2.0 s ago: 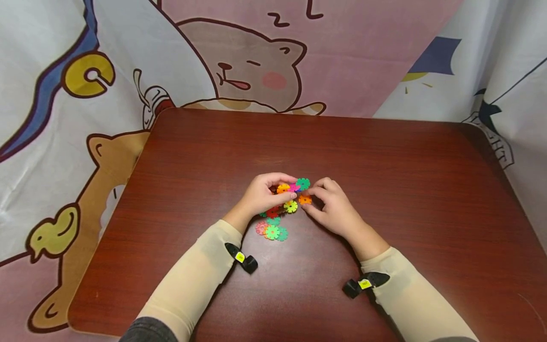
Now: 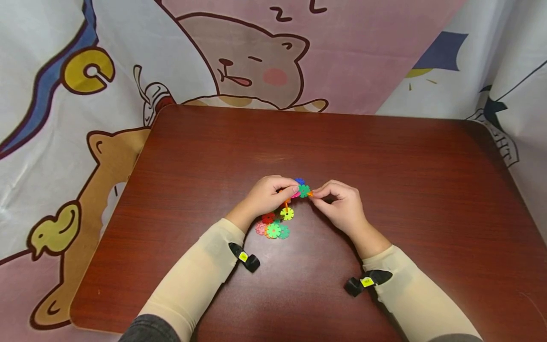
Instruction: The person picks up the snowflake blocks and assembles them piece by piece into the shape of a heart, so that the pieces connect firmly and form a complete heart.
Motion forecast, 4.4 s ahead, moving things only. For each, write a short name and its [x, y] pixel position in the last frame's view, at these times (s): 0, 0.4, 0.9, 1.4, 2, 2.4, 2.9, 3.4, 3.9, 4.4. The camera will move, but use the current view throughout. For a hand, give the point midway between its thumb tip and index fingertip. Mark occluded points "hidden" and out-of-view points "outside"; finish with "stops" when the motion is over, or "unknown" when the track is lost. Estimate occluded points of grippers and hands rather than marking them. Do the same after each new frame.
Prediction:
orange snowflake block: [312, 195] [312, 193] [311, 193] [307, 180] [307, 185] [307, 186] [308, 184] [306, 183] [306, 185] [305, 188]
blue snowflake block: [300, 181] [300, 181] [300, 181] [300, 181] [305, 196] [306, 195] [309, 192] [317, 185] [316, 187] [313, 190]
left hand: [306, 190] [306, 189] [306, 189] [298, 180] [298, 183] stops
right hand: [318, 199] [318, 196] [317, 196] [309, 194] [311, 196] [312, 196] [317, 193] [325, 182] [323, 183] [321, 186]

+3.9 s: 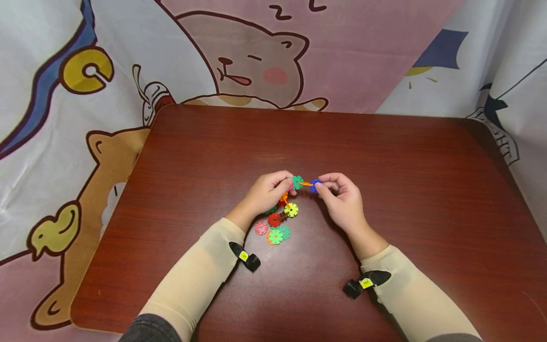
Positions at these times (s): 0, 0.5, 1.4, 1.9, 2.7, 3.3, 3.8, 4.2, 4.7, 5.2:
orange snowflake block: [306, 184] [305, 187] [295, 183] stops
blue snowflake block: [316, 186] [313, 190] [305, 184] stops
brown snowflake block: hidden hidden hidden hidden [306, 197] [314, 189] stops
left hand: [301, 184] [300, 185] [294, 176] stops
right hand: [323, 182] [321, 185] [315, 190] [298, 204] [308, 201] [321, 190] stops

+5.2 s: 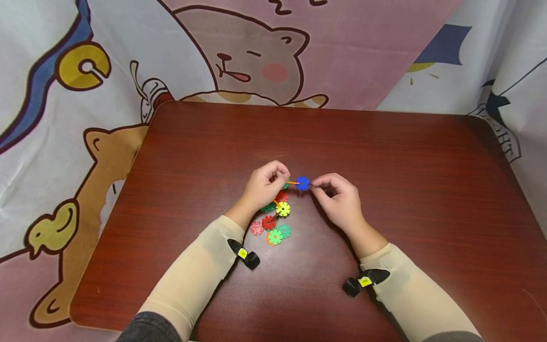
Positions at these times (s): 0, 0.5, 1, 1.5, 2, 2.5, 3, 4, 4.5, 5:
teal green snowflake block: [285, 231] [285, 231] [285, 231] [285, 231] [285, 231] [285, 231] [285, 231] [292, 225] [315, 192] [321, 178]
right hand: [320, 186] [315, 189] [314, 193] [313, 194] [319, 191] [321, 188] [304, 225] [297, 227] [320, 192] [328, 175]

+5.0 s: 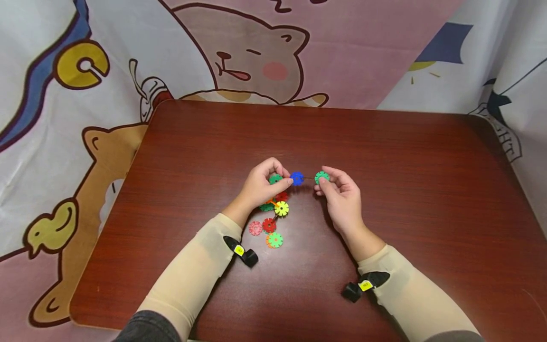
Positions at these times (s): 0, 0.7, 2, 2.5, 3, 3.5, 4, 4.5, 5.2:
teal green snowflake block: [321, 178] [317, 180] [311, 185] [313, 181] [312, 175] stops
light green snowflake block: [276, 240] [276, 240] [276, 240] [276, 240] [276, 240] [276, 240] [281, 236] [288, 229] [290, 228]
light orange snowflake block: [269, 241] [269, 241] [269, 241] [269, 241] [269, 241] [269, 241] [272, 239] [277, 233] [277, 235]
right hand: [328, 174] [323, 176] [318, 182] [319, 179] [315, 201] [289, 249] [292, 241] [292, 232] [292, 230]

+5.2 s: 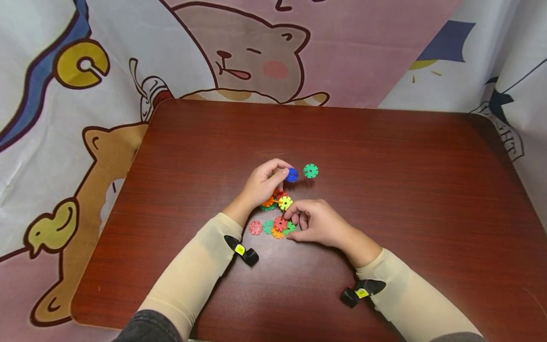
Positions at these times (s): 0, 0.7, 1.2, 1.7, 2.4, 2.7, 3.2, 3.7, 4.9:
brown snowflake block: [302, 173] [301, 172] [301, 174] [301, 176] [300, 177] [301, 176] [300, 180] [299, 184] [297, 184]
teal green snowflake block: [311, 171] [310, 170] [310, 172] [310, 174] [309, 174] [309, 174] [311, 179] [308, 184] [307, 184]
light green snowflake block: [291, 228] [292, 229] [299, 221] [327, 177] [324, 174] [323, 175] [323, 179] [320, 186] [318, 184]
right hand: [293, 230] [296, 229] [301, 222] [332, 179] [332, 174] [331, 177] [328, 181] [324, 186] [321, 188]

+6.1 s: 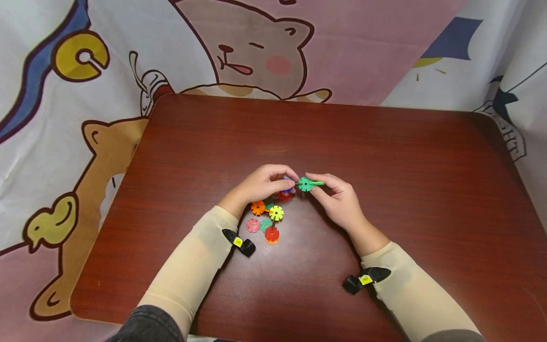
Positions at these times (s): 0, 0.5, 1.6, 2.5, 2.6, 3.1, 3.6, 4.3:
blue snowflake block: [288, 184] [282, 195] [281, 188] [278, 192] stops
teal green snowflake block: [305, 184] [302, 188] [296, 176] [296, 182] stops
light green snowflake block: [317, 183] [313, 187] [307, 172] [307, 179] [307, 179] [307, 180] [308, 182] [303, 181]
red snowflake block: [285, 197] [285, 197] [301, 195] [320, 176] [320, 176] [317, 180] [316, 181] [312, 180]
right hand: [315, 182] [312, 184] [305, 195] [328, 175] [330, 174] [324, 176] stops

